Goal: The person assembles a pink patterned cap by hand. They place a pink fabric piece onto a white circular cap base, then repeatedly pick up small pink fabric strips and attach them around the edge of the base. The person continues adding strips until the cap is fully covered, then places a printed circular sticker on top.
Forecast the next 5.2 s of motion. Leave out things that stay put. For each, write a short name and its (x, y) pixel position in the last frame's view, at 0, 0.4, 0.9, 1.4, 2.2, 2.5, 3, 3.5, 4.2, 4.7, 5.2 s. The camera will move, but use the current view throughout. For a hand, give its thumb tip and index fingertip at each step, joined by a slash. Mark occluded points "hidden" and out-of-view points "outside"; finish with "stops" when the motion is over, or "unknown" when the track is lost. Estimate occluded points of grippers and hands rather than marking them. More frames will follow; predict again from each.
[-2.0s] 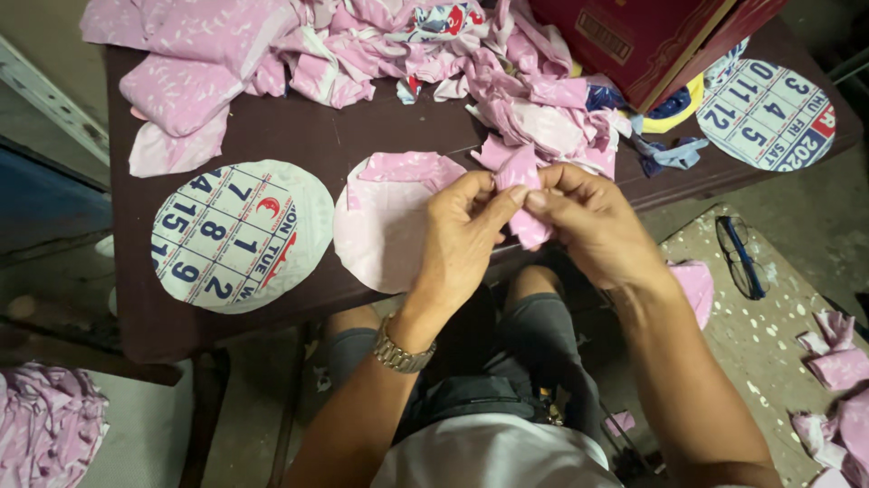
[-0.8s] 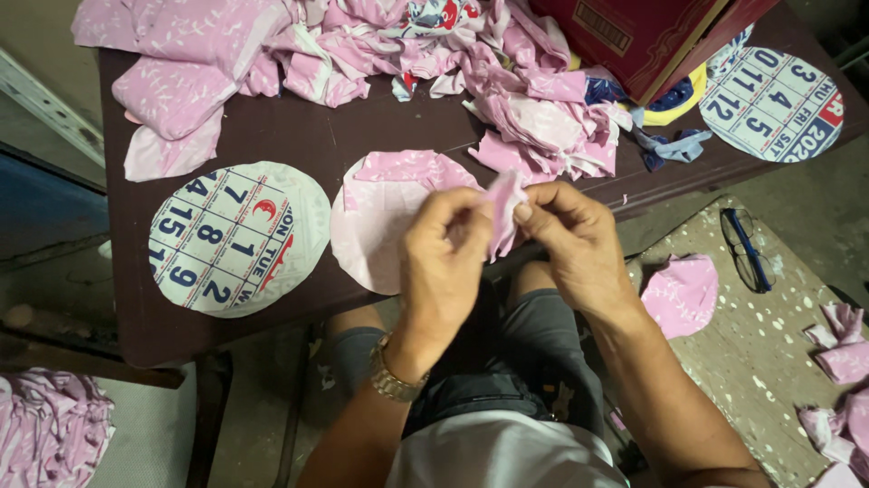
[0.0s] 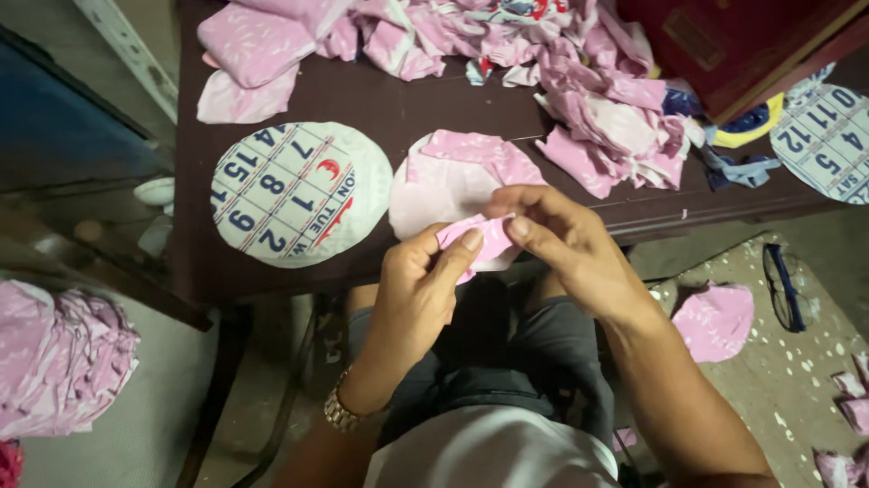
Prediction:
small pink fabric strip: (468, 240) (423, 202) (411, 160) (417, 208) (483, 251) (467, 232) (405, 177) (418, 167) stops
pink patterned fabric strip: (492, 236) (433, 205) (422, 155) (462, 194) (585, 200) (585, 200) (585, 200) (585, 200) (589, 187) (592, 203) (539, 220)
left hand: (472, 242)/(485, 250) (424, 205)/(431, 216) (396, 159)/(399, 176) (417, 177)/(434, 192) (493, 237)/(486, 200) (462, 242)/(463, 228) (390, 184)/(377, 189) (419, 192)/(401, 192) (589, 232)/(570, 216) (581, 221)/(578, 207) (534, 210)/(540, 202)
right hand: (514, 228)/(498, 200) (460, 181)/(435, 161) (438, 144)/(429, 141) (475, 185)/(469, 185) (513, 227)/(503, 216) (477, 197)/(477, 201) (411, 150)/(420, 146) (543, 145)/(543, 132) (600, 209)/(606, 200) (592, 228)/(585, 224) (624, 178)/(625, 170)

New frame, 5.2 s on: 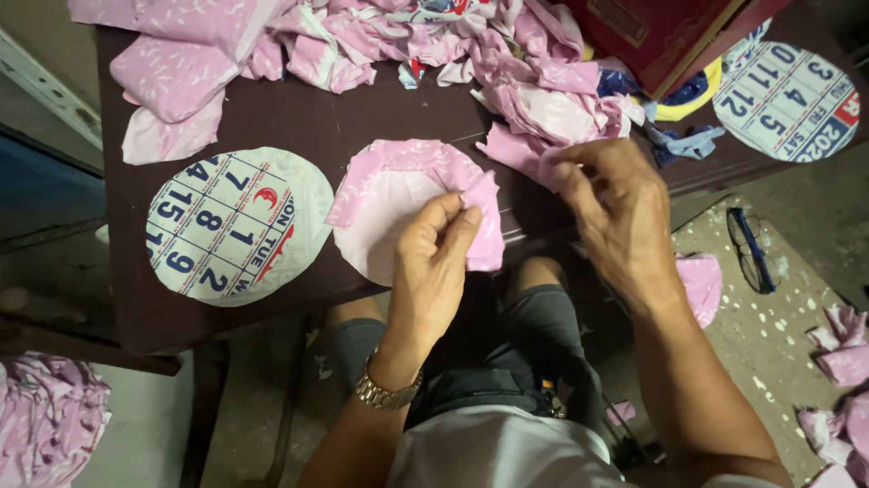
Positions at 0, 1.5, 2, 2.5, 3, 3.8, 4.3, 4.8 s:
pink patterned fabric strip: (483, 224) (359, 235) stops
wide pink leaf-print fabric strip: hidden hidden hidden hidden (580, 141) (552, 202) (555, 271) (470, 239)
left hand: (478, 213)/(485, 203) (308, 240)/(295, 246) (392, 234)/(382, 232) (493, 247)/(485, 239) (524, 242)/(516, 236) (550, 190)/(559, 183) (550, 273)/(550, 255) (448, 250)/(441, 242)
right hand: (564, 170)/(565, 161) (423, 178)/(418, 178) (610, 163)/(608, 159) (587, 168)/(596, 154) (595, 131)/(595, 132) (594, 231)/(589, 233) (571, 232)/(574, 223) (496, 206)/(502, 211)

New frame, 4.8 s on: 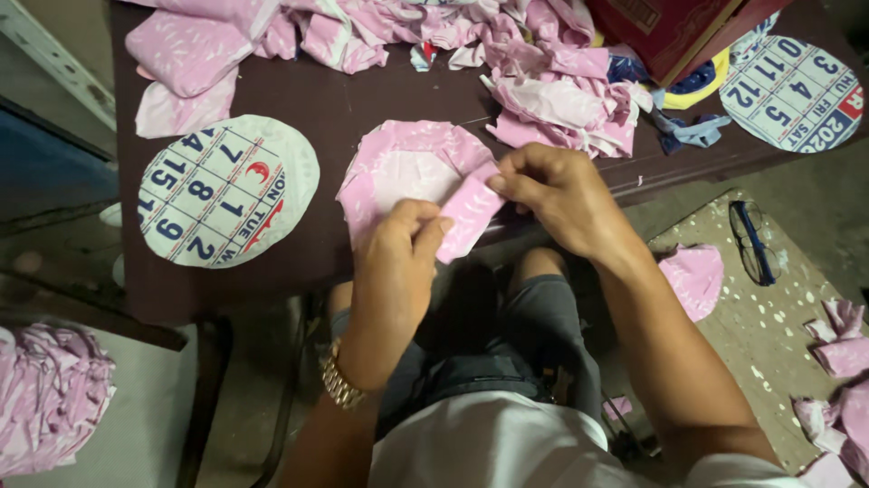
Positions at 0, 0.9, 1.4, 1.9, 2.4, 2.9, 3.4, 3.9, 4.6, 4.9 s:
folded pink fabric strip: hidden hidden hidden hidden (597, 75) (586, 87) (601, 92) (614, 98) (464, 160) (407, 239)
left hand: (446, 225)/(440, 218) (413, 214)/(398, 217) (476, 226)/(458, 223) (494, 225)/(477, 223) (564, 170)/(552, 152) (609, 95)/(588, 102) (591, 72)/(575, 91) (632, 67)/(622, 68) (435, 148)/(431, 151) (374, 230)/(366, 229)
right hand: (495, 183)/(501, 189) (614, 123)/(619, 114) (593, 76)/(601, 48) (591, 76)/(585, 61) (619, 67)/(613, 63) (611, 99)/(603, 95) (634, 95)/(627, 92) (638, 101)/(636, 87) (489, 157)/(484, 150) (418, 231)/(421, 227)

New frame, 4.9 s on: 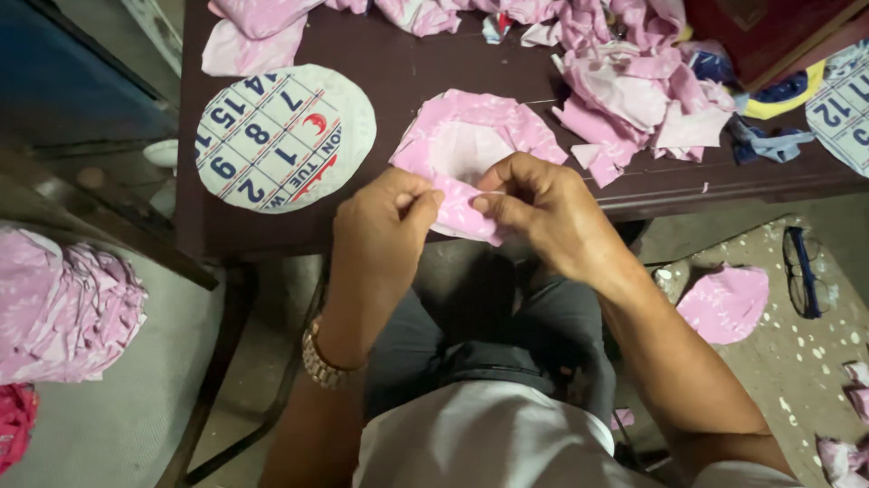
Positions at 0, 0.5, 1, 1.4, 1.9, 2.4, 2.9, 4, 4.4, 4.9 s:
red cardboard box: (774, 34) (774, 34) (774, 34) (774, 34) (774, 34) outside outside outside outside outside
left hand: (436, 193)/(427, 192) (438, 211)/(422, 203) (454, 208)/(445, 205) (534, 219)/(529, 207) (663, 239)/(657, 231) outside outside outside outside outside
right hand: (479, 201)/(482, 199) (476, 216)/(483, 199) (479, 220)/(478, 206) (606, 191)/(611, 176) (792, 165)/(812, 146) outside (863, 51)/outside (849, 58)/outside stops

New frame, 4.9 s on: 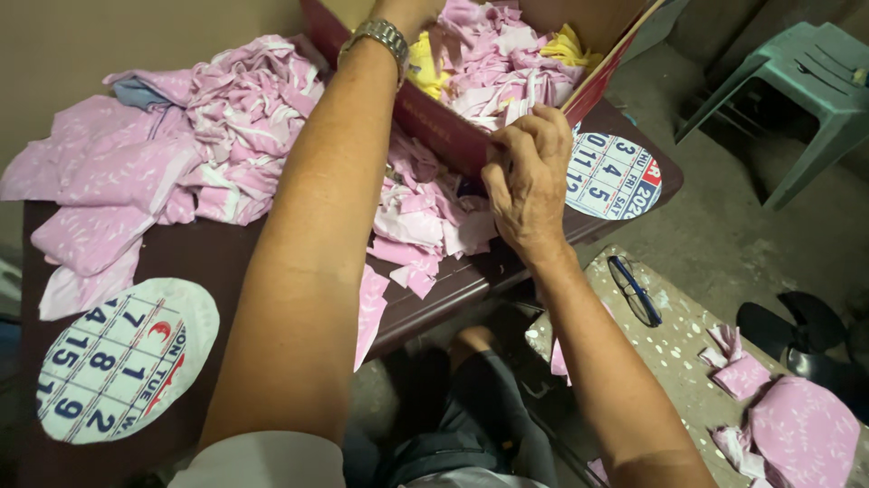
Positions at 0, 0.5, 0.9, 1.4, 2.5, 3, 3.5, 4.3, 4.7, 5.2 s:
red cardboard box: (482, 79) (476, 95) (463, 106) (454, 114) (348, 121) stops
bunch of pink fabric scraps: (455, 16) (366, 77) (276, 139) (313, 212) (180, 218) (136, 223) stops
small pink fabric scrap: hidden hidden hidden hidden hidden (175, 169) (119, 170) (120, 201) (118, 189) (141, 291)
small white and pink fabric scrap: hidden hidden hidden hidden hidden hidden hidden (209, 207) (207, 219) (212, 237)
right hand: (496, 165)/(500, 135) (494, 160)/(496, 139) (495, 166)/(492, 143) (492, 155)/(492, 139) (230, 186)/(224, 185) (224, 159)/(231, 159) (211, 151)/(199, 134) (198, 186)/(196, 186) (213, 177)/(208, 174) (236, 269)/(237, 273)

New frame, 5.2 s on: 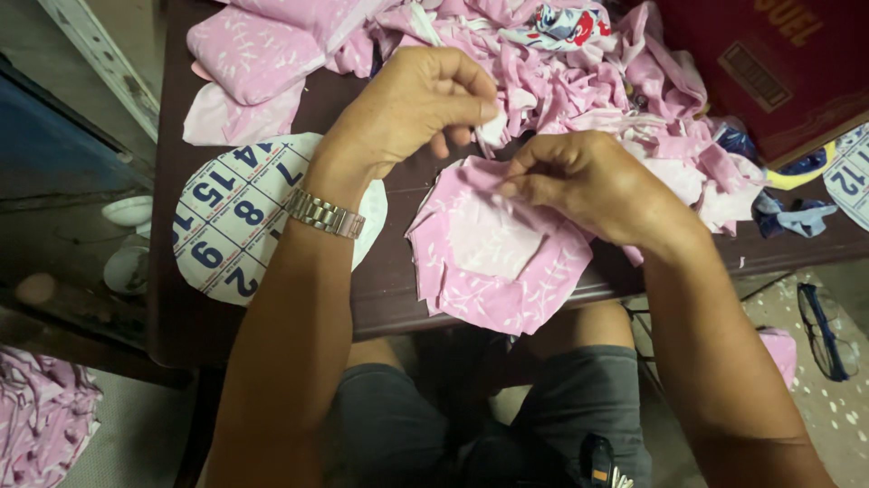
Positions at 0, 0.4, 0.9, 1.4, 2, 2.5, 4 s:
small pink fabric scrap: (489, 180) (503, 203) stops
small white and pink fabric scrap: (493, 127) (528, 153) (535, 186) (535, 186) (535, 186) (535, 186) hidden
narrow pink fabric scrap: hidden hidden hidden (524, 94) (545, 169) (475, 235) (475, 235)
left hand: (492, 110)/(490, 103) (506, 123)/(507, 113) (454, 47)/(453, 52) (466, 56)/(464, 63) (478, 63)/(477, 70) (477, 68)/(473, 79) (468, 66)/(464, 78)
right hand: (518, 180)/(513, 184) (526, 157)/(519, 153) (543, 133)/(544, 118) (524, 71)/(521, 69) (545, 137)/(535, 150) (597, 114)/(592, 97) (509, 221)/(503, 214)

